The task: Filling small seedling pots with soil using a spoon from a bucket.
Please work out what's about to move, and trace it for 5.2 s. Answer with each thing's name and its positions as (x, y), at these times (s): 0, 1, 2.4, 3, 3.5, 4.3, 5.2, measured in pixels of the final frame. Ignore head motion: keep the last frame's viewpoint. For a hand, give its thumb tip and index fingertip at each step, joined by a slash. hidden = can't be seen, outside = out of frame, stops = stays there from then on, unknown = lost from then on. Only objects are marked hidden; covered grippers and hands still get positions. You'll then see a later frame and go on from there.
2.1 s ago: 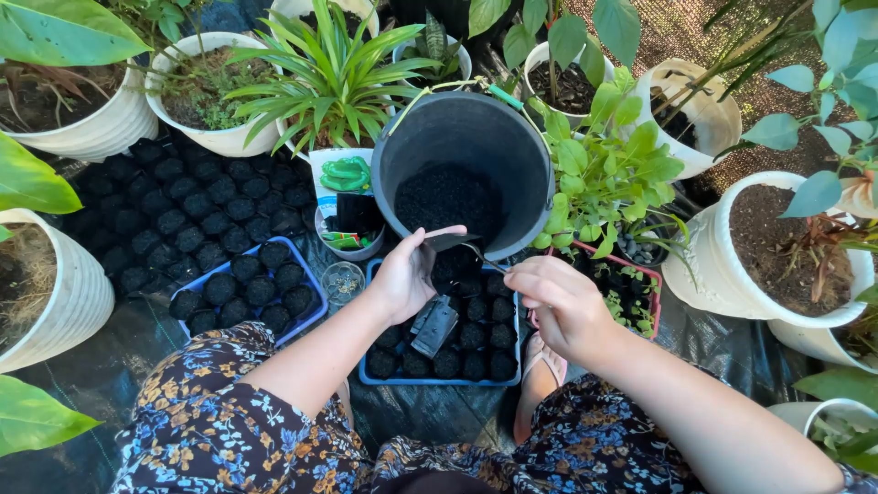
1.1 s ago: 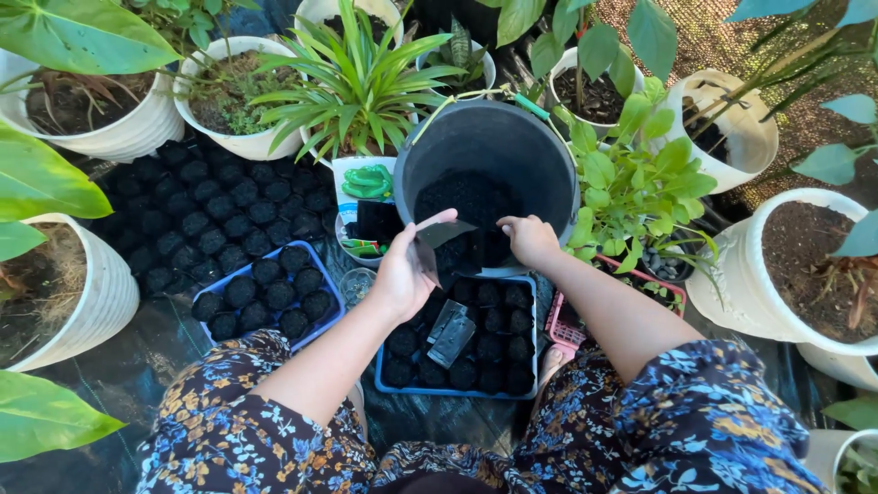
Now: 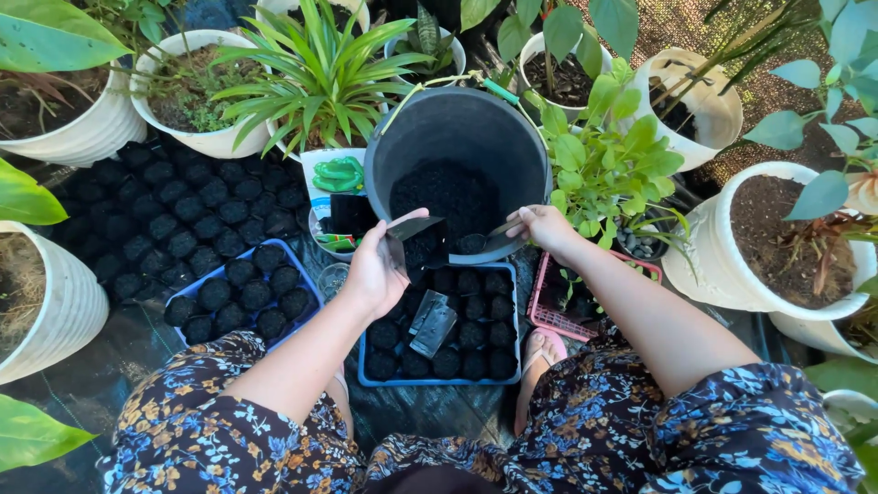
small black seedling bag: (416, 246) (417, 246) (434, 260) (437, 267) (430, 267) (431, 265) (402, 238)
metal spoon: (491, 235) (491, 223) (469, 275) (477, 264) (471, 272) (466, 269) (479, 206)
left hand: (385, 222)/(422, 208) (384, 221)/(417, 208) (409, 222)/(451, 222) (417, 230)/(459, 230) (407, 229)/(448, 230) (406, 230)/(447, 230) (364, 216)/(398, 207)
right hand: (524, 208)/(508, 218) (539, 195)/(517, 204) (501, 300)/(485, 297) (515, 284)/(496, 279) (516, 285)/(496, 284) (493, 299)/(476, 287) (540, 233)/(513, 225)

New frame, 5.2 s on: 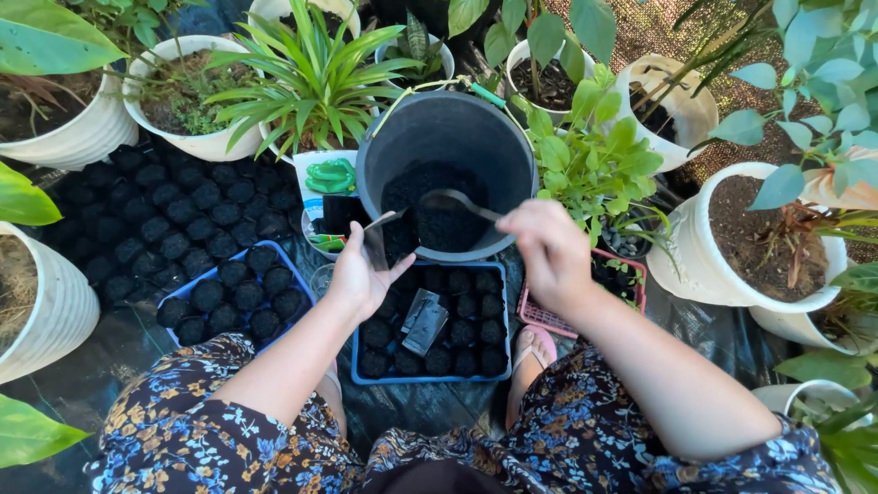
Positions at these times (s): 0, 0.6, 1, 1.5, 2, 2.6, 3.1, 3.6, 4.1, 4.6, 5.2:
small black seedling bag: (392, 239) (388, 214) (394, 202) (383, 216) (398, 227) (392, 229) (396, 233) (415, 240) (410, 249) (415, 259) (418, 264)
metal spoon: (466, 206) (458, 206) (444, 226) (461, 219) (469, 233) (488, 199) (478, 211) (460, 232) (436, 259) (443, 257) (443, 266)
left hand: (353, 217)/(387, 209) (340, 176)/(377, 182) (347, 161)/(378, 168) (335, 180)/(371, 177) (359, 189)/(391, 190) (360, 203)/(389, 192) (365, 207)/(394, 194) (383, 211)/(417, 203) (380, 213)/(419, 210) (393, 219)/(433, 222) (399, 225)/(438, 230)
right hand: (526, 231)/(500, 224) (465, 200)/(457, 201) (446, 225)/(443, 226) (494, 192)/(477, 202) (505, 210)/(488, 218) (554, 175)/(522, 183) (558, 167)/(520, 183) (471, 238)/(467, 225) (474, 281)/(459, 279) stops

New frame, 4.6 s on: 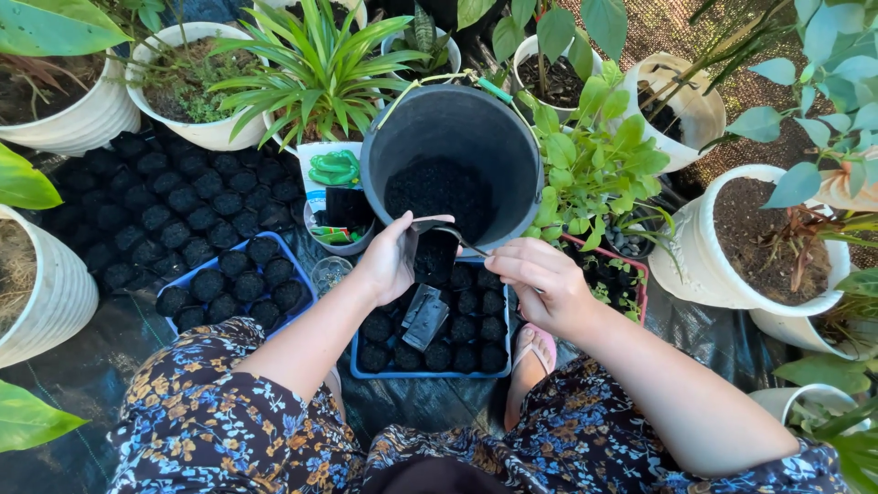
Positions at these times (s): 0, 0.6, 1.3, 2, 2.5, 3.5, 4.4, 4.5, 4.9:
small black seedling bag: (431, 250) (434, 254) (432, 246) (434, 242) (412, 231) (409, 224) (415, 231) stops
metal spoon: (466, 244) (466, 253) (464, 267) (459, 263) (474, 229) (459, 209) (486, 225) (492, 225) (499, 234)
left hand: (410, 209)/(449, 213) (416, 215)/(454, 221) (408, 209)/(446, 210) (408, 207)/(448, 207) (388, 203)/(426, 205) (377, 192)/(417, 186) (387, 198)/(424, 189) (387, 200)/(422, 191) (391, 205)/(422, 195)
right hand: (503, 266)/(485, 263) (500, 264)/(483, 266) (500, 285)/(483, 283) (485, 299)/(469, 285) (529, 267)/(503, 260) (461, 207)/(455, 203) (529, 205)/(509, 211) (538, 210)/(517, 213) (542, 220)/(523, 223)

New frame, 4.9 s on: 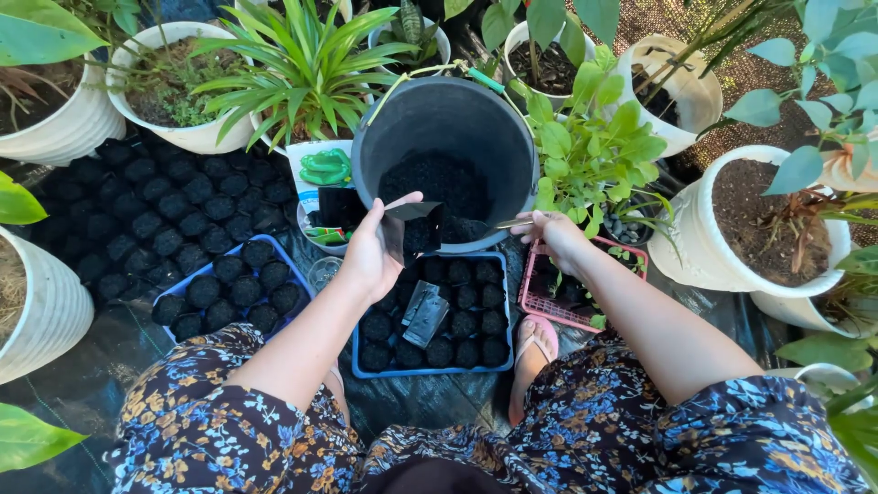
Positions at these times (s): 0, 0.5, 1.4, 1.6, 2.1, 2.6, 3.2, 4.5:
small black seedling bag: (413, 229) (414, 230) (409, 230) (412, 230) (404, 229) (402, 230) (423, 231) (427, 249)
metal spoon: (494, 226) (494, 231) (454, 222) (455, 215) (488, 220) (497, 199) (473, 214) (462, 242)
left hand: (381, 201)/(413, 190) (382, 201)/(414, 192) (378, 197)/(415, 186) (381, 196)/(416, 186) (371, 203)/(405, 193) (372, 202)/(407, 189) (390, 199)/(427, 188) (405, 211)/(445, 211)
right hand: (537, 211)/(518, 215) (541, 216)/(523, 220) (452, 220)/(451, 218) (456, 206)/(451, 211) (530, 198)/(510, 205) (563, 169)/(530, 178) (501, 206)/(491, 203) (503, 249)/(484, 252)

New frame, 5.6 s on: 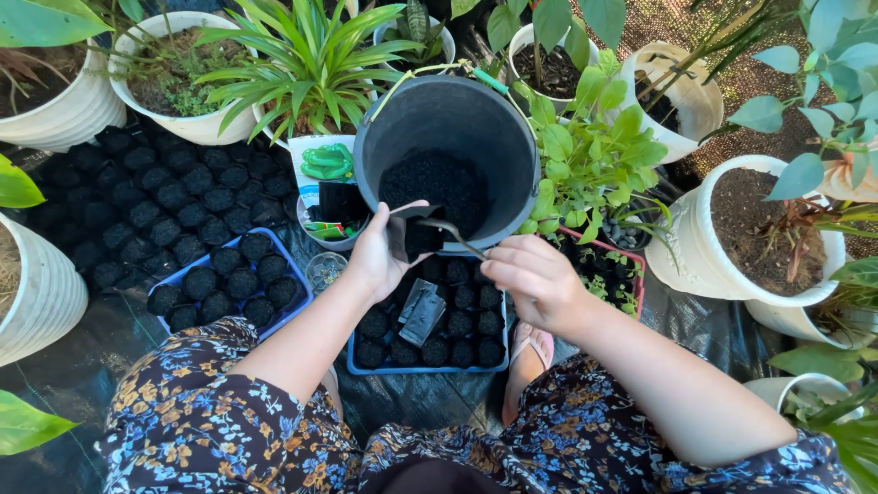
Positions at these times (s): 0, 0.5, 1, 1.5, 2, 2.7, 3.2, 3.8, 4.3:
small black seedling bag: (414, 233) (404, 228) (406, 217) (413, 223) (411, 232) stops
metal spoon: (460, 237) (488, 189) (471, 202) (456, 212) (487, 221) (492, 220) (496, 223) (491, 214) (485, 210)
left hand: (380, 201)/(423, 198) (369, 202)/(404, 194) (371, 180)/(404, 170) (378, 195)/(412, 184) (383, 200)/(418, 191) (384, 200)/(419, 190) (382, 203)/(416, 194) stops
right hand: (496, 274)/(478, 266) (500, 178)/(492, 181) (446, 217)/(438, 195) (455, 202)/(453, 208) (517, 202)/(500, 207) (529, 204)/(512, 208) (533, 202)/(515, 208) (543, 189)/(520, 196) (559, 163)/(527, 179)

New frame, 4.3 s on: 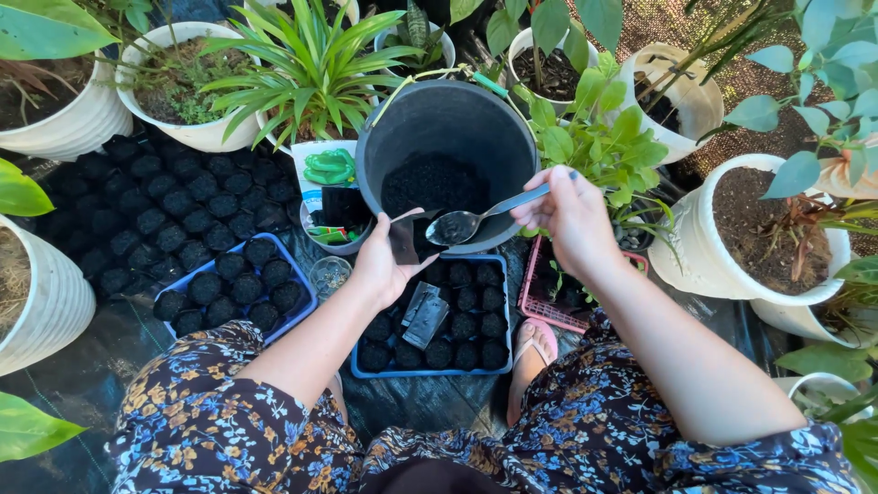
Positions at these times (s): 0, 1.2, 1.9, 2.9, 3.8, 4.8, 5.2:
metal spoon: (488, 213) (448, 256) (473, 193) (475, 215) (502, 223) (495, 225) (499, 205)
left hand: (383, 208)/(417, 204) (397, 209)/(436, 212) (358, 203)/(395, 199) (376, 204)/(408, 199) (383, 205)/(417, 200) (379, 206)/(413, 200) (370, 205)/(404, 197)
right hand: (561, 166)/(530, 182) (496, 286)/(469, 266) (478, 187)/(472, 187) (505, 182)/(489, 197) (536, 201)/(520, 209) (538, 198)/(519, 208) (558, 171)/(530, 184)

